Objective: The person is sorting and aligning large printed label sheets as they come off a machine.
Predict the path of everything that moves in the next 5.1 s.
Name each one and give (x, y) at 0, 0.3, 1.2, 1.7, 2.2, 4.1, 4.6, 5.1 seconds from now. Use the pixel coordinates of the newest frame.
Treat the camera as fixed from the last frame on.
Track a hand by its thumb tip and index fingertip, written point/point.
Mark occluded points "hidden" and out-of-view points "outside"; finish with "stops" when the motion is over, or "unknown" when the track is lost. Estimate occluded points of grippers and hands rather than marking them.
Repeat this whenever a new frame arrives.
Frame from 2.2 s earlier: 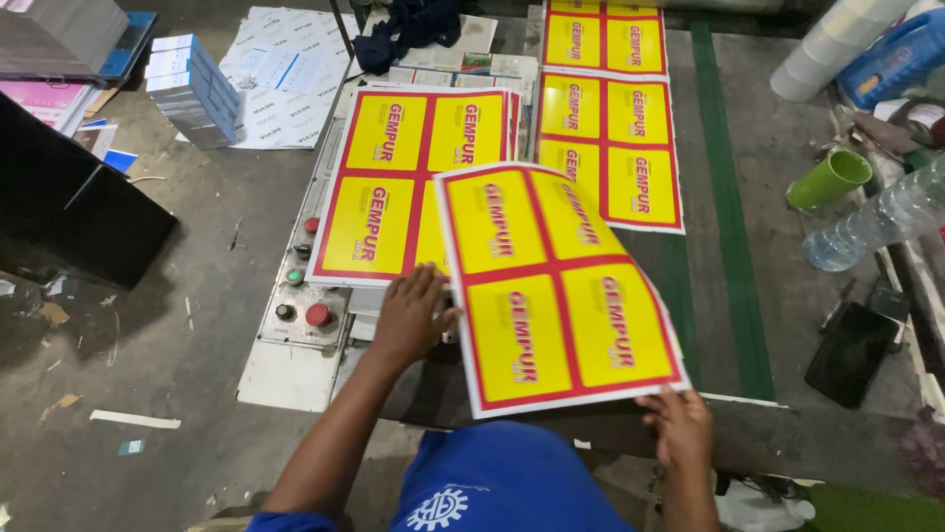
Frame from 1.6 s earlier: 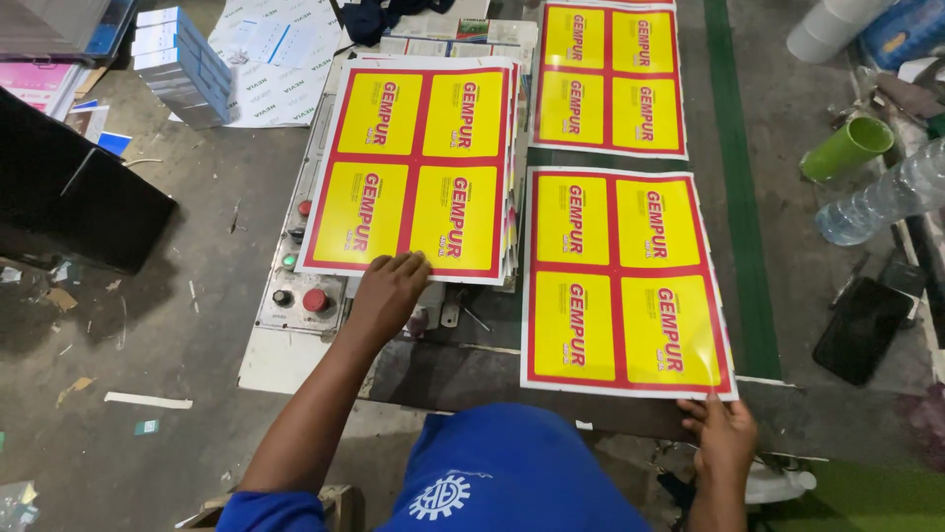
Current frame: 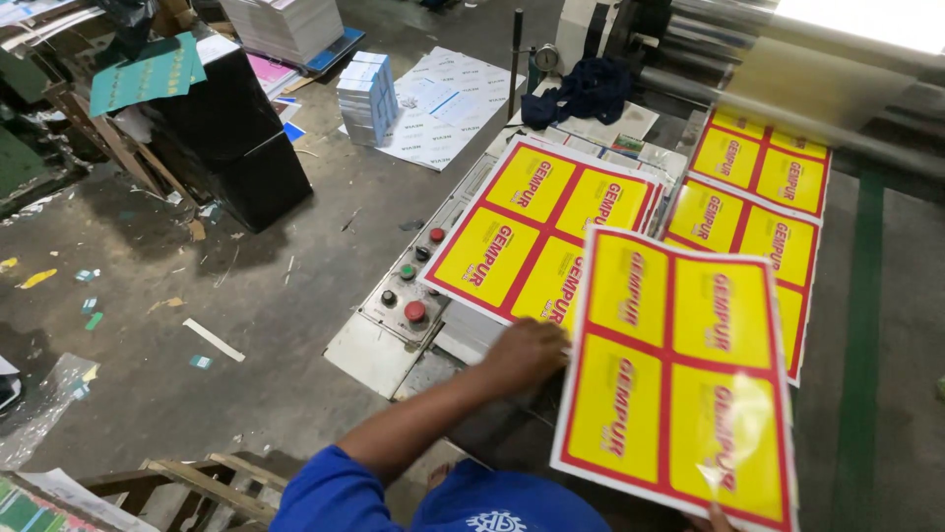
yellow and red label sheet: (670, 362) (721, 427) (720, 373) (734, 305) (770, 157) stops
yellow and red label sheet: (546, 231) (546, 233) (568, 233) (570, 231) (599, 290) (743, 275) stops
yellow and red label sheet: hidden hidden hidden hidden (532, 197) (593, 294) (649, 357) (699, 413)
yellow and red label sheet: hidden hidden hidden hidden hidden (540, 211) (540, 211) (565, 229)
left hand: (561, 371)/(563, 346) (515, 342)/(522, 334) (522, 332)/(520, 331) (519, 333)/(517, 331) (609, 423)/(609, 409) (598, 422)/(597, 411) (544, 351)/(542, 324) (511, 329)/(511, 325)
right hand: (727, 496)/(729, 479) outside/(774, 528) (727, 506)/(728, 499) (733, 402)/(729, 398) (636, 427)/(625, 415) (637, 434)/(627, 421) unknown

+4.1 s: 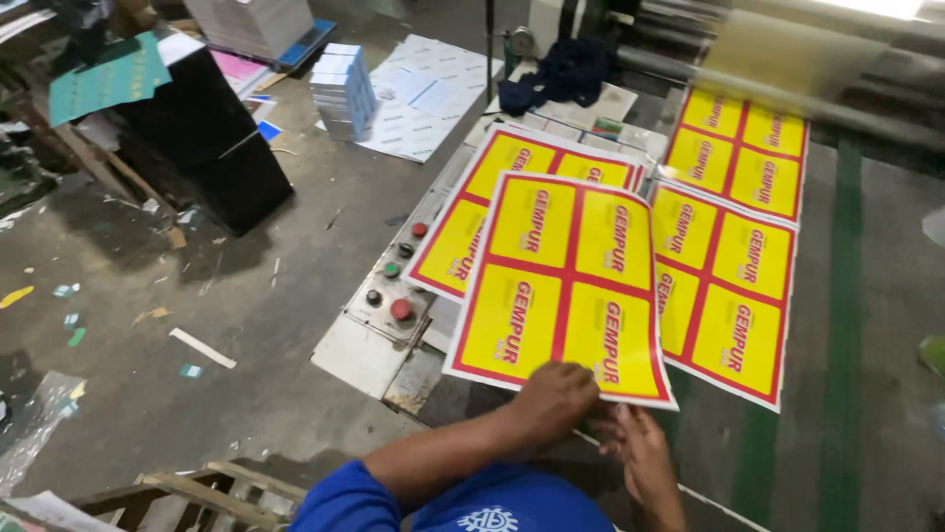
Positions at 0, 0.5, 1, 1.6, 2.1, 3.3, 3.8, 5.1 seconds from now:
yellow and red label sheet: (569, 281) (629, 339) (682, 389) (714, 327) (746, 195) stops
yellow and red label sheet: (495, 192) (495, 192) (532, 219) (582, 220) (580, 270) hidden (703, 326) (809, 175)
yellow and red label sheet: hidden hidden hidden hidden (489, 183) (529, 234) (540, 220) (605, 290)
left hand: (586, 405)/(584, 394) (527, 340)/(524, 313) (494, 320)/(493, 316) (504, 319)/(504, 315) (572, 394)/(579, 380) (504, 333)/(505, 329) (500, 326)/(506, 321) (586, 422)/(591, 399)

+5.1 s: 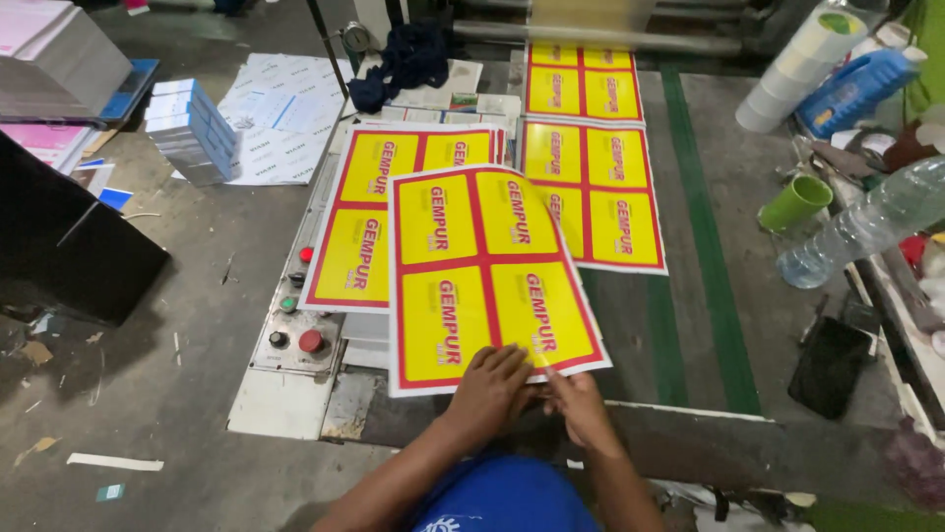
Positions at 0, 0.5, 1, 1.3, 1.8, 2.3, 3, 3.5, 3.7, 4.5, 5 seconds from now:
yellow and red label sheet: (486, 266) (597, 309) (600, 288) (595, 258) (593, 120) stops
yellow and red label sheet: (376, 202) (376, 202) (446, 213) (445, 214) (481, 259) (552, 293) (602, 310) (596, 265) (591, 248) (580, 156) (580, 156)
yellow and red label sheet: hidden hidden hidden hidden (399, 166) (399, 166) (425, 223) (420, 223) (421, 224) (470, 261) (593, 306)
left hand: (528, 387)/(526, 364) (449, 334)/(433, 302) (429, 310)/(429, 303) (426, 301)/(423, 295) (520, 380)/(519, 365) (450, 324)/(436, 298) (431, 315)/(426, 311) (426, 315)/(419, 310) (426, 317)/(420, 311) (531, 385)/(528, 361) (448, 337)/(431, 305)
right hand: (551, 371)/(543, 364) (665, 426)/(661, 420) (646, 390)/(642, 385) (642, 357)/(635, 355) (549, 381)/(539, 371) (640, 413)/(637, 398) (677, 435)/(675, 428) (655, 370)/(652, 366) (649, 343)/(646, 341) (560, 370)/(551, 361) (676, 428)/(673, 421)

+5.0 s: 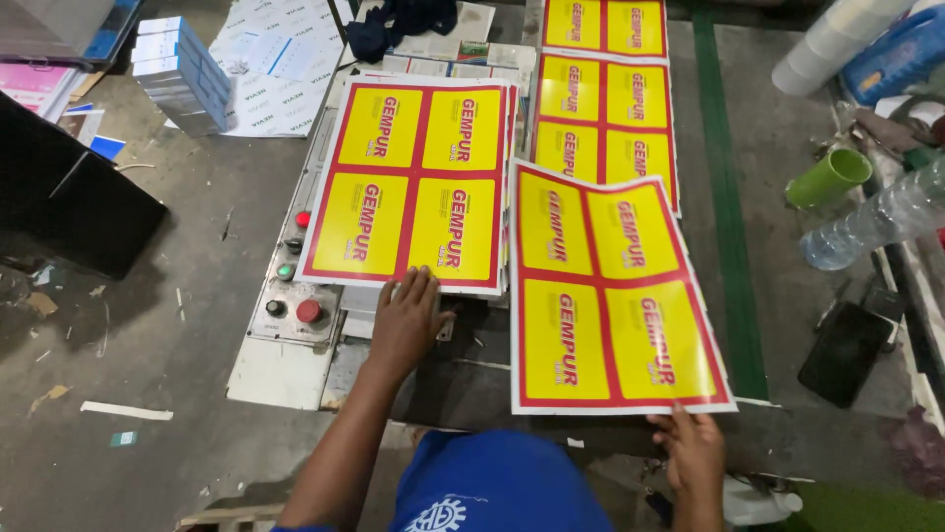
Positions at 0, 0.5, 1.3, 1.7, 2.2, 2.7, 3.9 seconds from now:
yellow and red label sheet: (602, 287) (608, 281) (636, 203) stops
yellow and red label sheet: (413, 176) (420, 186) (483, 250) (543, 278) (621, 316) (602, 279) (605, 73)
yellow and red label sheet: hidden hidden (393, 189) (393, 189) (432, 194) (427, 211) (470, 273)
left hand: (449, 311)/(432, 278) (429, 304)/(435, 289) (527, 373)/(527, 358) (472, 315)/(466, 292) (434, 300)/(436, 286) (447, 297)/(434, 298) (533, 370)/(535, 347)
right hand: (676, 405)/(673, 398) (661, 385)/(658, 378) (561, 366)/(553, 354) (630, 388)/(626, 377) (694, 437)/(691, 429) (663, 388)/(659, 384) (585, 362)/(579, 351)

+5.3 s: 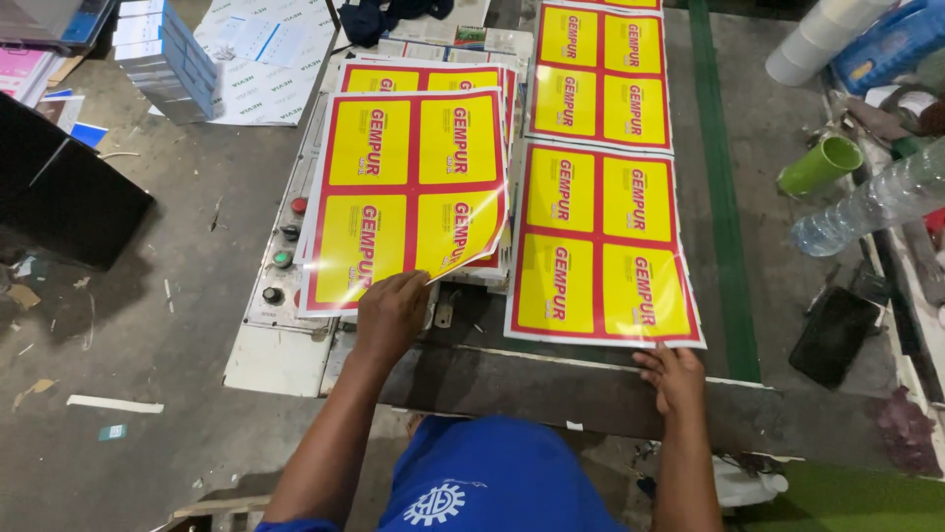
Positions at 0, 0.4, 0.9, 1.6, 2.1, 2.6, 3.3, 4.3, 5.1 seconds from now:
yellow and red label sheet: (598, 239) (626, 197) (626, 197) (626, 197) (626, 197) (626, 197) (626, 197) (626, 197) hidden
yellow and red label sheet: (412, 192) (415, 202) (507, 251) (627, 313) (600, 278) (580, 12) stops
yellow and red label sheet: (418, 80) (418, 80) (418, 80) (418, 80) (408, 187) (377, 191) (469, 239) (587, 275) (575, 181)
yellow and red label sheet: hidden hidden hidden hidden hidden hidden (355, 162) (399, 174) (426, 193)
left hand: (427, 287)/(425, 278) (435, 297)/(437, 283) (544, 369)/(546, 345) (455, 291)/(442, 264) (443, 289)/(438, 292) (445, 298)/(445, 286) (506, 331)/(509, 311) (413, 267)/(397, 270) (473, 307)/(476, 292)
right hand: (658, 341)/(655, 338) (640, 339)/(637, 329) (577, 349)/(566, 343) (684, 411)/(677, 404) (661, 373)/(659, 364) (640, 352)/(631, 344) (615, 334)/(612, 327) (673, 392)/(672, 387) (603, 343)/(600, 329)

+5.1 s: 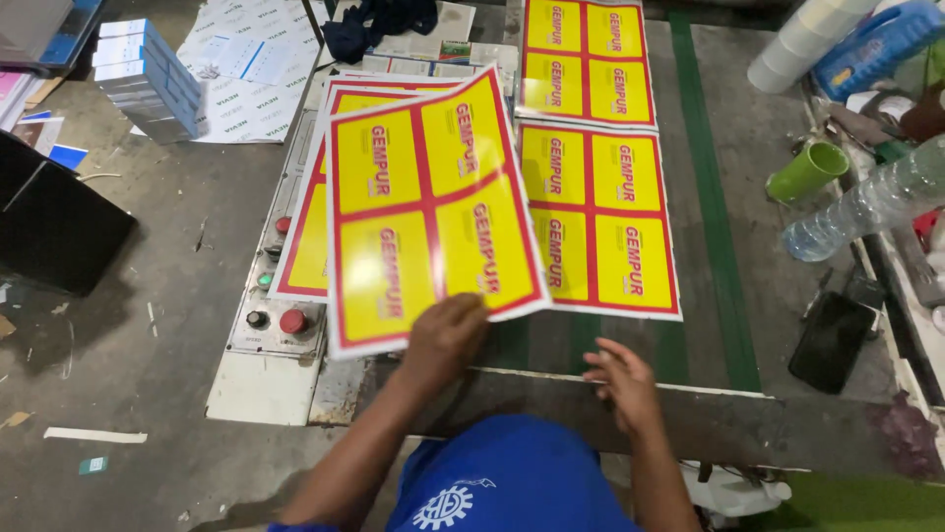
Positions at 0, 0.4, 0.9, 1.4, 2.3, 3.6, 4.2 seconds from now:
yellow and red label sheet: (430, 211) (464, 251) (580, 262) (594, 289) (565, 90) stops
yellow and red label sheet: (314, 207) (314, 207) (391, 177) (402, 181) (385, 167) (531, 235) (494, 211)
yellow and red label sheet: hidden hidden hidden hidden hidden (425, 214) (403, 214)
left hand: (478, 324)/(481, 309) (531, 366)/(532, 342) (432, 315)/(425, 281) (417, 290)/(406, 289) (426, 280)/(416, 282) (495, 329)/(479, 294) (462, 320)/(439, 279)
right hand: (607, 355)/(603, 342) (558, 346)/(550, 341) (661, 378)/(660, 370) (672, 407)/(668, 400) (614, 360)/(610, 347) (626, 349)/(623, 342) (573, 350)/(549, 346)

